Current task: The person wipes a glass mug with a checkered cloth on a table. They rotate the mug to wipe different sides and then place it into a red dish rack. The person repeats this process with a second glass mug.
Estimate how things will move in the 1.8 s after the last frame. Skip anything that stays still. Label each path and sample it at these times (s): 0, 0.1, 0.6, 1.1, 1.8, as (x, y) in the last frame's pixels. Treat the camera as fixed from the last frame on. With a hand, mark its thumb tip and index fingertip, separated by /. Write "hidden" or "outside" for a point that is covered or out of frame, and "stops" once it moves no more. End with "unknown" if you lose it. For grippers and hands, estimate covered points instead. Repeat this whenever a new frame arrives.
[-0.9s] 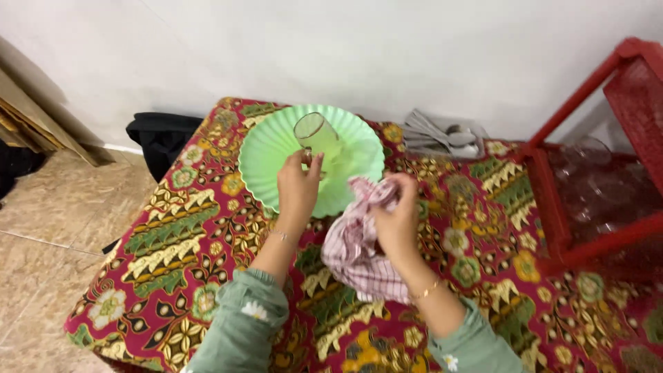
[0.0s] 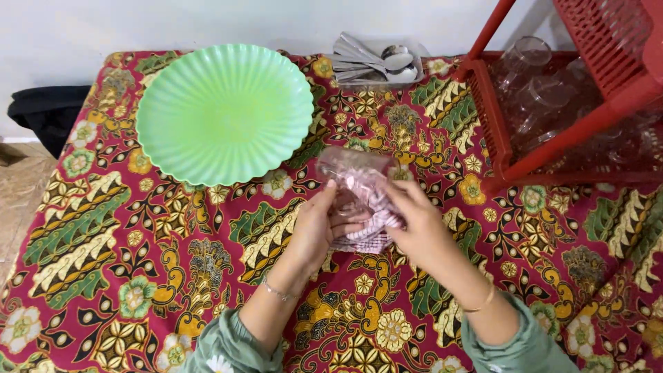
clear glass mug: (353, 176) (350, 177) (376, 192) (382, 204) (385, 211)
pink and white checkered cloth: (365, 216) (379, 210) (382, 222) (389, 244) (395, 254)
left hand: (330, 180)/(350, 191) (325, 180)/(342, 189) (355, 198)/(367, 205) (366, 210)/(368, 226) (357, 202)/(358, 185)
right hand: (388, 223)/(378, 177) (401, 216)/(414, 170) (390, 222)/(380, 200) (383, 230)/(375, 214) (378, 234)/(370, 202)

